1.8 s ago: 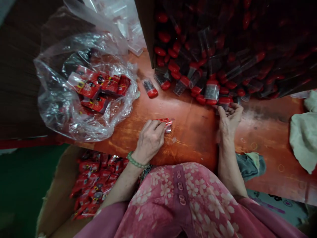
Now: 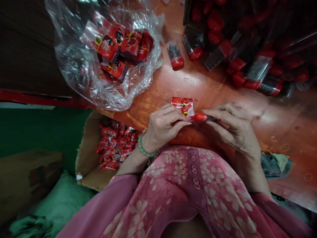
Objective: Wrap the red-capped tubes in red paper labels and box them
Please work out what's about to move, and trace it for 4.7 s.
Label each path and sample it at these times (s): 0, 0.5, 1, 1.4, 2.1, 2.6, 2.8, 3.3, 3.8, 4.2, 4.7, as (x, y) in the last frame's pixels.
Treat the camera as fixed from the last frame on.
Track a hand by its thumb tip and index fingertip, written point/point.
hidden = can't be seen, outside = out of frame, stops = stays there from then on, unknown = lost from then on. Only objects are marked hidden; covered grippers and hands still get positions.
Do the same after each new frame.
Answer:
red-capped clear tube: (205, 118) (196, 115) (192, 111) (198, 102) (211, 91) (218, 91) (217, 94) (198, 96) (187, 96) stops
red printed label sleeve: (185, 119) (186, 116) (183, 113) (179, 103) (193, 86) (198, 86) (195, 87) (177, 87) (171, 74) (175, 77) (170, 82)
small stack of red labels: (182, 105) (182, 105) (182, 105) (182, 105) (180, 104) (173, 92) stops
left hand: (192, 122)/(187, 122) (189, 119)/(187, 119) (194, 119)/(191, 112) (185, 101)/(185, 84) (186, 106)/(182, 96) (191, 105)/(177, 81) (192, 102)/(191, 94) (190, 88)/(193, 98) (176, 78)/(187, 90) (185, 86)/(192, 88) (181, 81)/(186, 85)
right hand: (207, 123)/(199, 114) (200, 121)/(189, 114) (195, 116)/(183, 110) (196, 104)/(190, 99) (211, 94)/(210, 83) (217, 94)/(219, 83) (215, 96)/(214, 85) (195, 104)/(196, 94) (188, 104)/(187, 90) (187, 105)/(189, 98) (186, 107)/(187, 98)

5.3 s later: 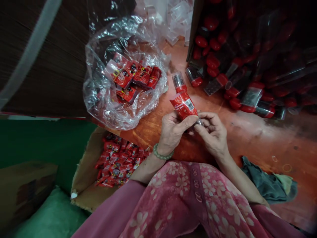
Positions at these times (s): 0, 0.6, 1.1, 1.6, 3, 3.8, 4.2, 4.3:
red-capped clear tube: (193, 117) (195, 124) (193, 129) (194, 128) hidden hidden hidden hidden
red printed label sleeve: (184, 107) (190, 119) (189, 123) (193, 127) hidden hidden hidden hidden
small stack of red labels: (179, 121) (179, 121) (179, 121) (179, 121) (183, 125) (194, 128) (195, 131) (197, 132)
left hand: (196, 116)/(196, 115) (198, 126)/(201, 128) (198, 129)/(207, 130) (202, 134)/(210, 130) unknown
right hand: (195, 127)/(197, 117) (195, 136)/(202, 122) (193, 141)/(200, 129) (194, 138)/(202, 133) (190, 130)/(186, 121) (200, 128)/(193, 125) (205, 128)/(204, 133) (208, 127)/(207, 134)

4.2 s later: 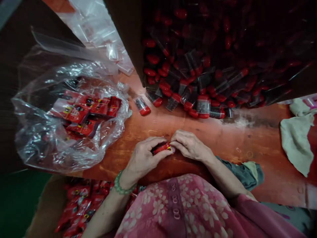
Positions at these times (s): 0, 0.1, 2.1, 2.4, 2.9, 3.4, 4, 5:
small stack of red labels: (163, 149) (164, 150) hidden hidden (153, 147) stops
red-capped clear tube: (203, 107) (203, 107) (208, 99) (200, 120) (180, 157) (178, 158) (178, 157) (177, 159)
red printed label sleeve: (161, 147) (162, 149) (166, 141) (163, 150) (161, 158) (164, 159) (166, 163) (170, 161)
left hand: (172, 151)/(170, 145) (175, 149)/(173, 149) (172, 143)/(171, 143) (170, 152)/(167, 149) (170, 160)/(168, 158) (171, 160)/(170, 159) (176, 161)/(163, 171) (178, 167)/(174, 169)
right hand: (171, 145)/(172, 149) (172, 144)/(175, 149) (200, 101)/(207, 92) (200, 123)/(198, 111) (176, 165)/(170, 156) (173, 167)/(168, 162) (173, 164)/(172, 160) (172, 151)/(176, 153)

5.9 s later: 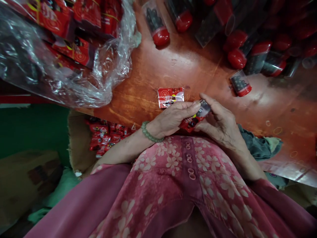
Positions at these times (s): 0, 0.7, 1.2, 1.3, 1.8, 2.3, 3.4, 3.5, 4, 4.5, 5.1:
small stack of red labels: (171, 97) (171, 97) (162, 98) (162, 96) (173, 97) (168, 91) (169, 98) stops
red-capped clear tube: (198, 114) (170, 140) hidden hidden hidden hidden hidden hidden hidden hidden hidden
red printed label sleeve: (192, 120) (168, 142) hidden hidden hidden hidden hidden hidden hidden hidden hidden
red-capped clear tube: (240, 84) (240, 84) (240, 84) (240, 84) (240, 84) (240, 84) (210, 85) (206, 85) (189, 90) (191, 90) (197, 106)
red printed label sleeve: hidden hidden hidden hidden hidden hidden hidden hidden (175, 104) (172, 104) (163, 111)
left hand: (209, 105)/(205, 118) (179, 130)/(181, 135) (103, 140)/(87, 134) (112, 131)/(94, 116) (171, 108)/(173, 100) (170, 105)/(178, 100) (171, 101)/(170, 110) (172, 101)/(170, 110) (179, 108)/(175, 105) (173, 108)/(169, 110) (177, 115)/(170, 114)
right hand: (195, 122)/(195, 96) (176, 132)/(166, 121) (164, 114)/(160, 96) (166, 109)/(160, 96) (177, 108)/(171, 101) (178, 105)/(175, 107) unknown

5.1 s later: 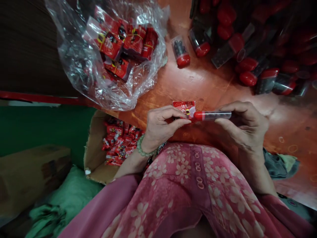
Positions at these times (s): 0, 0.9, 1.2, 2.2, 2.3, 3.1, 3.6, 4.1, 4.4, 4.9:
red-capped clear tube: (212, 116) (201, 118) (199, 120) (193, 104) (195, 103) (192, 99) (187, 97) (190, 97) (189, 98) (188, 95)
red printed label sleeve: (180, 118) (184, 122) (185, 122) (175, 91) (175, 92) (173, 86) (170, 81) (173, 83) (172, 89) (172, 85)
left hand: (192, 122)/(186, 121) (197, 127)/(198, 126) unknown
right hand: (214, 121)/(219, 113) (203, 120)/(205, 116) (202, 121)/(205, 117) (199, 111)/(200, 107) (198, 111)/(199, 107) (196, 107)/(197, 102) (193, 104)/(197, 102) (191, 102)/(197, 102) (190, 106)/(194, 103) (190, 101)/(196, 99)

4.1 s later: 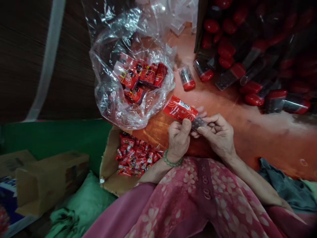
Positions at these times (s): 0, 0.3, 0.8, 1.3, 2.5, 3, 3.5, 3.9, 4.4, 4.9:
red-capped clear tube: (195, 121) (194, 122) (193, 119) (193, 114) (140, 154) hidden hidden hidden hidden hidden
red printed label sleeve: (180, 110) (179, 115) (179, 111) (187, 112) (144, 153) hidden hidden hidden hidden hidden
red-capped clear tube: (275, 101) (275, 101) (275, 101) (275, 101) (275, 101) (275, 101) (275, 101) (275, 101) (266, 113) (256, 127)
left hand: (188, 117)/(199, 116) (191, 116)/(198, 117) (192, 115)/(194, 114) (198, 118)/(199, 118) (150, 155)/(150, 149) unknown
right hand: (196, 128)/(202, 125) (195, 131)/(200, 126) (195, 127)/(201, 122) (196, 125)/(201, 116) (204, 140)/(204, 133) (199, 137)/(195, 132) (203, 136)/(198, 134) (209, 140)/(203, 138) unknown

